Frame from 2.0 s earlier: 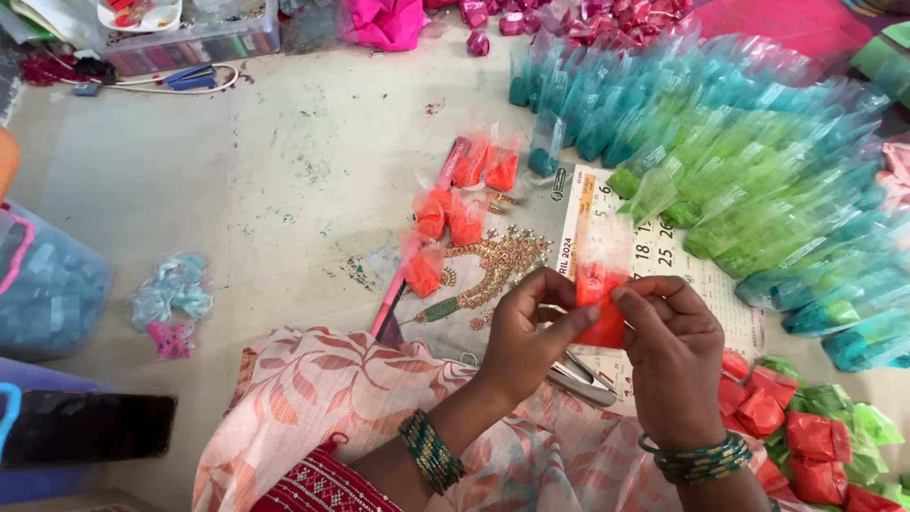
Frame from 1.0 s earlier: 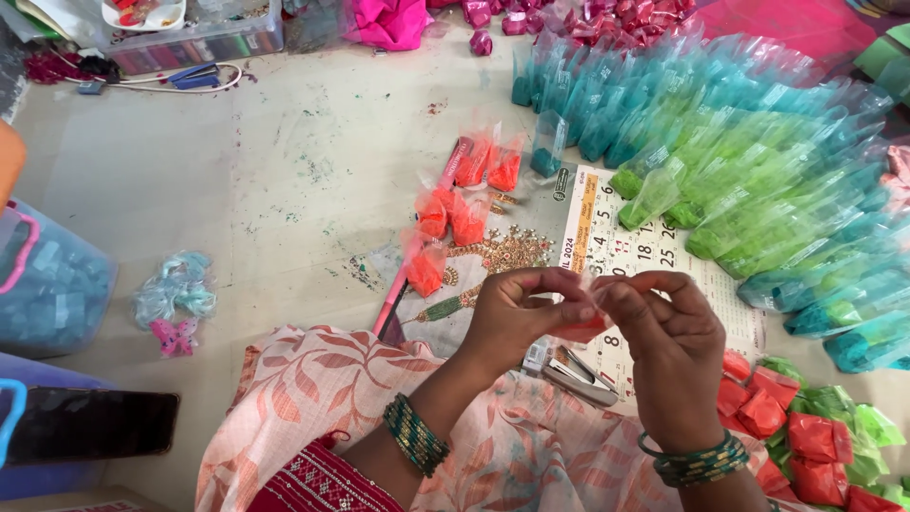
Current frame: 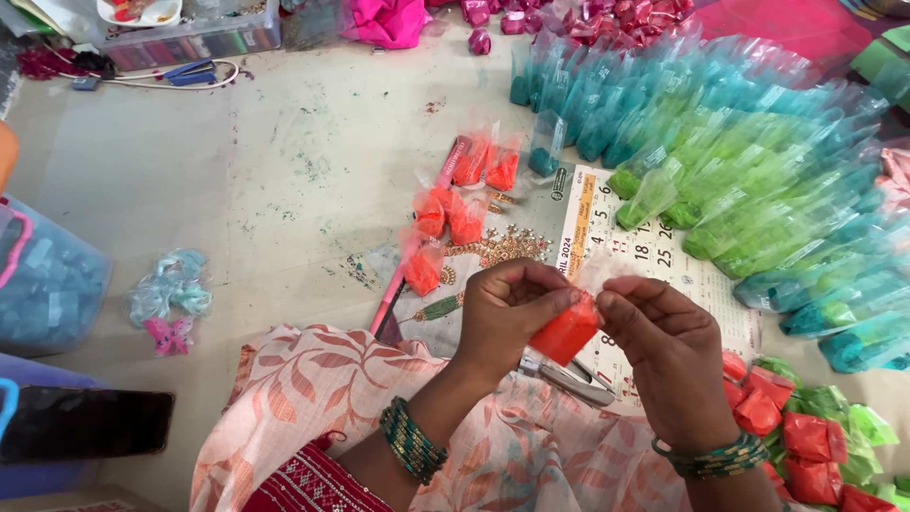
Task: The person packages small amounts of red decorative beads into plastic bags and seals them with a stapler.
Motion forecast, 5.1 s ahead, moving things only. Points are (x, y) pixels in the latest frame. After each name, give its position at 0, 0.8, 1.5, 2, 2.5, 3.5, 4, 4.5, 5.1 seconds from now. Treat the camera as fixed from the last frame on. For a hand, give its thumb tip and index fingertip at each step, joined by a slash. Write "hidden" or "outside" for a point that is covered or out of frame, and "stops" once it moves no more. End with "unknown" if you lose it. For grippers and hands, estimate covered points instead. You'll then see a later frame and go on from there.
small plastic bag of red beads: (566, 326) (570, 347) (568, 350) (569, 358) (565, 354) (575, 326) (591, 319) (587, 328) (590, 315)
left hand: (568, 295)/(564, 287) (570, 295)/(569, 284) (572, 291)/(567, 265) (568, 291)/(577, 278) (558, 293)/(572, 291) (536, 286)/(539, 264) (539, 287)/(543, 270) (530, 288)/(537, 272) (539, 291)/(545, 275)
right hand: (619, 305)/(614, 288) (606, 308)/(606, 281) (596, 313)/(594, 291) (602, 305)/(598, 284) (602, 308)/(592, 292) (588, 313)/(595, 304) (604, 308)/(611, 302) (601, 309)/(606, 301) (610, 301)/(608, 302)

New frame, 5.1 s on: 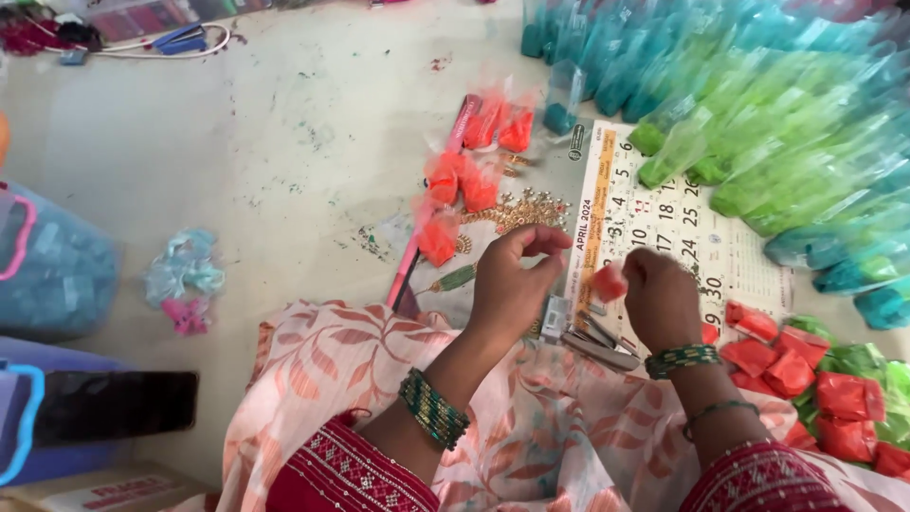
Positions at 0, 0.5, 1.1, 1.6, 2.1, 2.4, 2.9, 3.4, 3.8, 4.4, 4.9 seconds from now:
small plastic bag of red beads: (609, 283) (610, 285) (608, 283) (608, 273) (589, 273) (614, 272) (609, 270) (596, 276) (599, 288) (596, 290) (602, 296)
left hand: (560, 260)/(565, 243) (551, 259)/(554, 244) (556, 258)/(559, 244) (555, 258)/(557, 245) (536, 234)/(544, 235) (573, 254)/(599, 263) (582, 255)/(599, 245) (571, 252)/(592, 247) (590, 271)/(605, 259) (583, 272)/(596, 262) (601, 257)/(608, 244)
right hand: (629, 268)/(627, 269) (623, 270)/(624, 268) (622, 270)/(621, 269) (626, 256)/(625, 255) (637, 256)/(636, 248) (667, 237)/(666, 235) (667, 236)/(667, 230) (644, 243)/(644, 231) (634, 252)/(635, 243) (630, 252)/(635, 242) (627, 255)/(632, 244)

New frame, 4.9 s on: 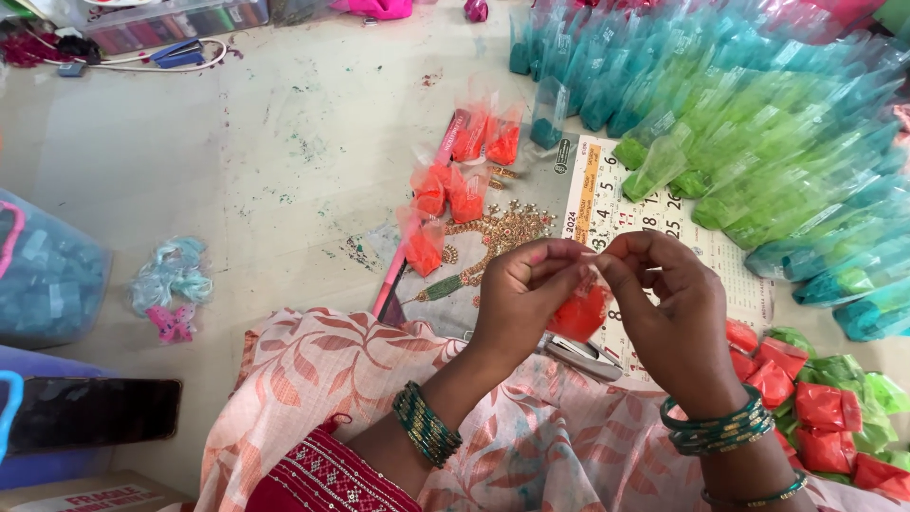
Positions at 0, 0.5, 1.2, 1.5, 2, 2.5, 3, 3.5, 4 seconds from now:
small plastic bag of red beads: (580, 306) (591, 332) (582, 331) (580, 318) (598, 313) (576, 319) (582, 304) (592, 314) (571, 311)
left hand: (580, 266)/(587, 253) (577, 266)/(590, 263) (578, 274)/(592, 264) (571, 268)/(593, 270) (586, 277)/(594, 255) (570, 278)/(584, 271) (582, 275)/(584, 258) (584, 280)/(592, 279) (559, 265)/(573, 276)
right hand: (605, 265)/(611, 253) (622, 288)/(616, 270) (615, 288)/(611, 270) (619, 298)/(602, 285) (627, 281)/(625, 262) (618, 302)/(605, 287) (622, 288)/(617, 263) (629, 274)/(630, 258) (609, 306)/(593, 279)

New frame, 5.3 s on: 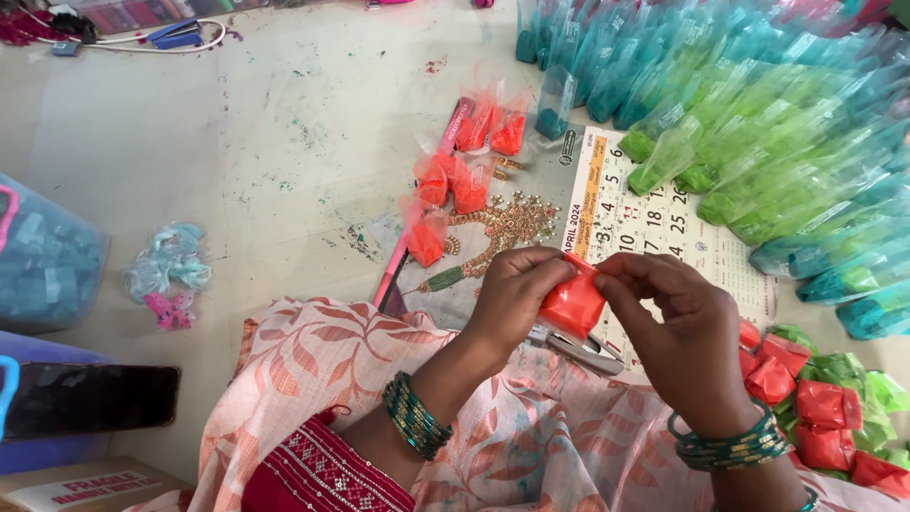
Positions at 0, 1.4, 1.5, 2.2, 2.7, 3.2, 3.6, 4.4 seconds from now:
small plastic bag of red beads: (572, 300) (578, 306) (578, 306) (590, 303) (583, 317) (583, 280) (543, 264) (537, 258)
left hand: (567, 266)/(579, 279) (576, 271)/(576, 283) (578, 272)/(576, 283) (590, 283)/(583, 279) (593, 294)/(583, 290) (586, 279)/(591, 258) (569, 254)/(566, 242) (544, 237)/(562, 236)
right hand: (610, 283)/(615, 267) (604, 297)/(596, 279) (604, 301)/(597, 280) (647, 283)/(631, 261) (622, 308)/(606, 291) (620, 286)/(612, 272) (581, 283)/(579, 275) (598, 312)/(602, 301)

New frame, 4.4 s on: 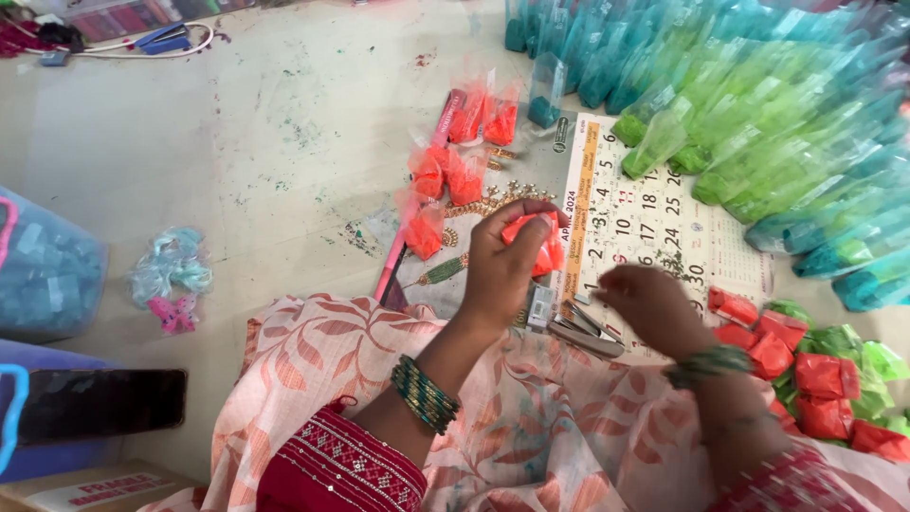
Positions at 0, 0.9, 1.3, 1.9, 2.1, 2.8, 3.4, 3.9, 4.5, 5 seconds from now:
small plastic bag of red beads: (537, 242) (551, 263) (568, 266) (569, 265) (565, 265) (563, 259) (532, 258) (580, 232) (633, 202) (633, 202)
metal stapler: (586, 329) (587, 311) (608, 305) (620, 301) (619, 302) (594, 297) (585, 345) stops
left hand: (544, 221)/(561, 219) (570, 248)/(582, 249) (590, 267)/(597, 270) (582, 305)/(591, 264) (582, 295)/(586, 269) (558, 237)/(565, 244) (515, 234)/(525, 237) (574, 272)/(576, 278) (506, 212)/(516, 212) (552, 241)/(554, 236)
right hand: (599, 295)/(603, 285) (586, 333)/(573, 297) (590, 325)/(573, 292) (592, 313)/(580, 285) (587, 316)/(589, 282) (568, 310)/(586, 270) (564, 280)/(562, 275) unknown

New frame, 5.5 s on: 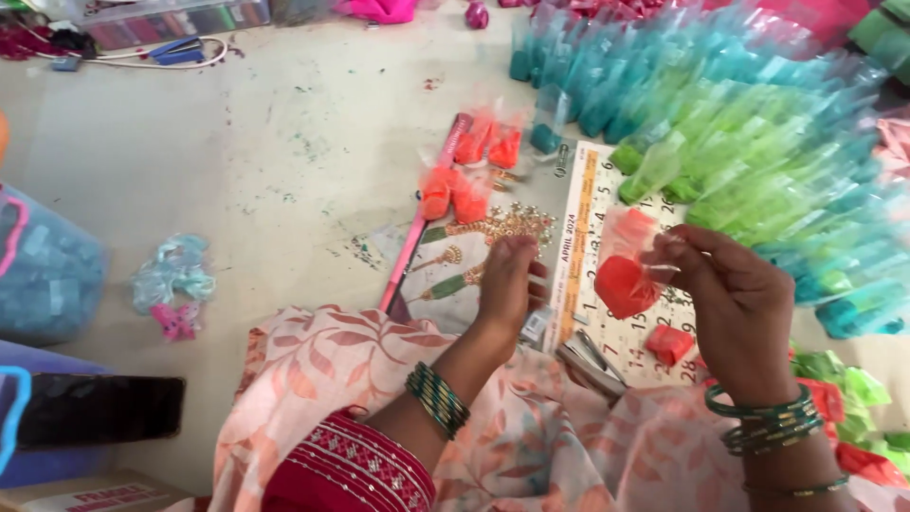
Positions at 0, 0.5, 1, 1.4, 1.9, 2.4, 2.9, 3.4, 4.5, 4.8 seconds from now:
small plastic bag of red beads: (626, 276) (614, 283) (615, 285) (636, 292) (634, 287) (616, 274) (607, 270) (593, 274) (606, 292) (609, 302)
left hand: (532, 246)/(540, 247) (574, 263)/(608, 269) (586, 273)/(596, 265) (605, 291)/(607, 284) (605, 301)/(602, 285) (599, 293)/(607, 275) (591, 280)/(598, 265) (595, 282)/(606, 269) (606, 306)/(619, 300) (601, 314)/(611, 308)
right hand: (678, 252)/(663, 239) (709, 268)/(695, 248) (676, 281)/(693, 274) (691, 278)/(706, 281) (687, 279)/(699, 283) (744, 273)/(775, 255) (627, 323)/(635, 285) (618, 326)/(631, 291) (620, 331)/(622, 292) (617, 330)/(618, 312)

